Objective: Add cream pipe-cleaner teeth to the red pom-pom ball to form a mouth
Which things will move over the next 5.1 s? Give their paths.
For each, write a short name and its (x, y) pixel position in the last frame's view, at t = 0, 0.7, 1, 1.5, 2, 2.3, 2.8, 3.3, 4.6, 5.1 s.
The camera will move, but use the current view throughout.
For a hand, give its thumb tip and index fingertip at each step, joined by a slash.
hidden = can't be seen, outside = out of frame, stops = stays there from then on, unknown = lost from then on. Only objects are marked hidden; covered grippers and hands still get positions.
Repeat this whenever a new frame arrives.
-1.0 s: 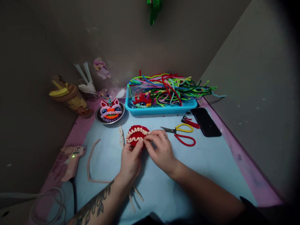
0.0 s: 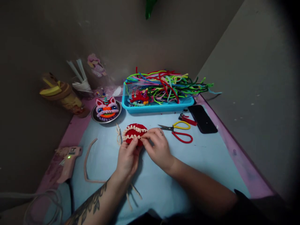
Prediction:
red pom-pom ball with cream teeth: (135, 134) (133, 134) (130, 132) (88, 129) (59, 161) (73, 154) (86, 153) (92, 153) (86, 152) (2, 179)
pink hot glue gun: (68, 159) (68, 159) (68, 159) (68, 159) (68, 159) (68, 159) (68, 159) (68, 159) (68, 159) (74, 156)
left hand: (138, 137)/(138, 134) (141, 139)/(138, 133) (134, 135)/(132, 130) (86, 131)/(86, 127) (83, 161)/(73, 152) (93, 161)/(86, 154) (101, 161)/(99, 158) (108, 161)/(106, 160) (101, 159)/(103, 158) outside
right hand: (143, 138)/(141, 139) (143, 139)/(139, 139) (145, 140)/(138, 136) (140, 144)/(134, 145) (73, 162)/(58, 164) (78, 158)/(63, 160) (92, 152)/(78, 154) (97, 152)/(87, 155) (94, 150)/(89, 150) (57, 191)/(62, 183)

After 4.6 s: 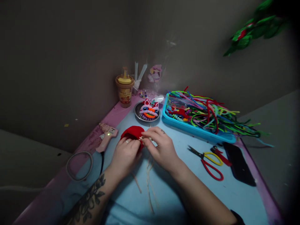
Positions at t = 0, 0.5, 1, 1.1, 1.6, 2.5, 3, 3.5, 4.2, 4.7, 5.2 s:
red pom-pom ball with cream teeth: (133, 135) (91, 125) outside (73, 115) (150, 130) (153, 132) (155, 134) (153, 128) (151, 125) (117, 108) (76, 120)
pink hot glue gun: (108, 135) (109, 133) (131, 129) (153, 127) (183, 137) (181, 135) (178, 133) (182, 145) (180, 143) (175, 136) (111, 129)
left hand: (138, 147)/(139, 147) (83, 121)/(87, 118) (32, 120)/(9, 93) (80, 117)/(72, 103) (154, 129)/(149, 124) (156, 132)/(151, 127) (159, 135)/(155, 130) (155, 131)/(149, 126) (152, 130)/(147, 125) (120, 113)/(116, 108) (73, 127)/(74, 115)
right hand: (147, 137)/(142, 135) (94, 154)/(97, 150) (129, 147)/(126, 146) (148, 144)/(147, 146) (180, 150)/(188, 144) (166, 140)/(165, 138) (165, 139)/(164, 140) (168, 149)/(168, 154) (168, 150)/(166, 144) (169, 149)/(161, 140) (99, 139)/(96, 143)

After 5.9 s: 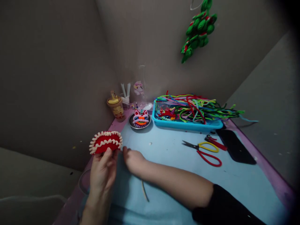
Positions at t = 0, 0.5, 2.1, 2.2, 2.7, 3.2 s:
red pom-pom ball with cream teeth: (106, 143) (152, 139) (156, 130) (155, 134) (150, 141) (165, 148)
cream pipe cleaner strands: (156, 161) (156, 161) (119, 148) stops
pale pink pipe cleaner: (144, 190) (144, 190) (126, 145) stops
left hand: (111, 146)/(104, 141) (152, 144)/(149, 137) (127, 162)/(128, 162) (133, 160)/(135, 159) (151, 156)/(141, 130) (165, 162)/(155, 132)
right hand: (125, 158)/(122, 152) (168, 140)/(164, 134) (158, 140)/(155, 133) (157, 149)/(154, 141) (164, 154)/(156, 144) (170, 162)/(167, 163)

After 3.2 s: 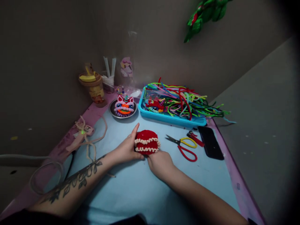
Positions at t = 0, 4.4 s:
red pom-pom ball with cream teeth: (147, 142) (140, 139)
right hand: (149, 157)/(147, 157) (200, 117)/(192, 116)

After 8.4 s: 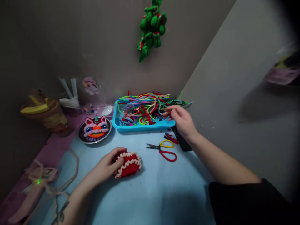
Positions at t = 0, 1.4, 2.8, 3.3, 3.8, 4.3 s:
small black craft eye: hidden (143, 141) (157, 156) stops
blue pipe cleaner: hidden hidden hidden (125, 100) (127, 85) (99, 145)
left hand: (126, 157)/(127, 151) (119, 153)/(121, 152) (116, 147)/(118, 147) (108, 143)/(114, 147) (100, 143)/(107, 147) (93, 146)/(98, 146)
right hand: (170, 111)/(165, 111) (145, 142)/(146, 144) (159, 129)/(156, 130) (133, 105)/(129, 102) (128, 89)/(128, 93) (106, 147)/(105, 144)

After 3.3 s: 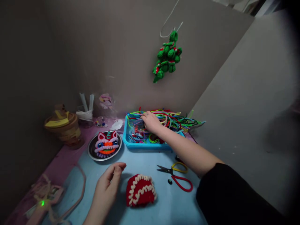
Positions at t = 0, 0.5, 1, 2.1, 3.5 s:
blue pipe cleaner: (137, 115) (142, 102) (114, 164) (116, 165) (117, 166)
bunch of multicolored pipe cleaners: (164, 120) (164, 120) (164, 120) (165, 121) (166, 111)
left hand: (123, 164)/(126, 167) (115, 163)/(119, 166) (108, 166)/(112, 165) (118, 170)/(119, 166) (118, 172)/(119, 166)
right hand: (145, 120)/(141, 117) (143, 106)/(142, 109) (120, 168)/(118, 164) (150, 133)/(145, 122) (167, 114)/(163, 106)

